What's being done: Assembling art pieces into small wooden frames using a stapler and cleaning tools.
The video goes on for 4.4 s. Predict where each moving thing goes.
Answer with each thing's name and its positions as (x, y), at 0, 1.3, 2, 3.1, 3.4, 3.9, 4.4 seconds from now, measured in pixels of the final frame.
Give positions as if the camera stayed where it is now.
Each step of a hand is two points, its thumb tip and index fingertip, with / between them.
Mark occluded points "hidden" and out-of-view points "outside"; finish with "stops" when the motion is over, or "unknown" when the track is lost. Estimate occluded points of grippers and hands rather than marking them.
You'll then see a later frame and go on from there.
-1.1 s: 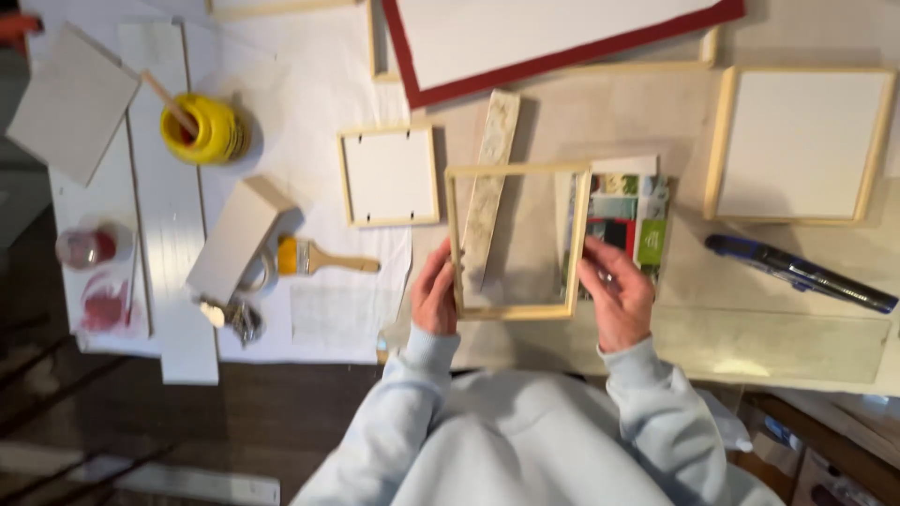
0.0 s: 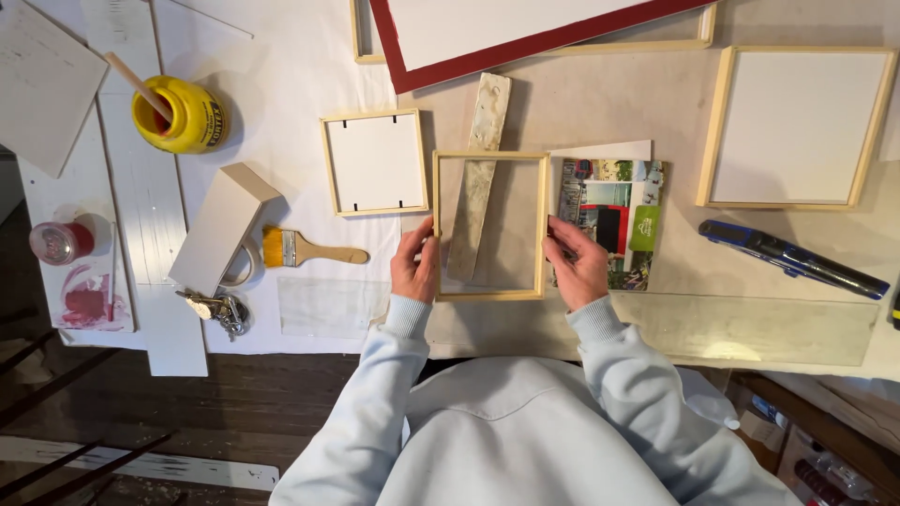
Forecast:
small wooden frame with clear pane: (489, 226) (463, 234) (448, 282) (514, 207) (532, 204) (575, 162) (575, 162)
long mottled whitish block: (480, 176) (480, 176) (578, 116) (595, 82) stops
colorful printed picture card: (610, 222) (610, 222) (610, 222) (610, 229) (641, 223) (545, 217) (521, 222)
left hand: (434, 239)/(431, 218) (393, 259)/(384, 239) (408, 291)/(407, 271) (465, 235)/(445, 213) (478, 232)/(452, 208) (521, 257)/(494, 222) (519, 258)/(499, 244)
right hand: (544, 240)/(550, 216) (520, 210)/(521, 194) (629, 149)/(614, 105) (658, 244)/(670, 228) (688, 247)/(698, 226) (574, 245)/(587, 222) (537, 251)/(559, 222)

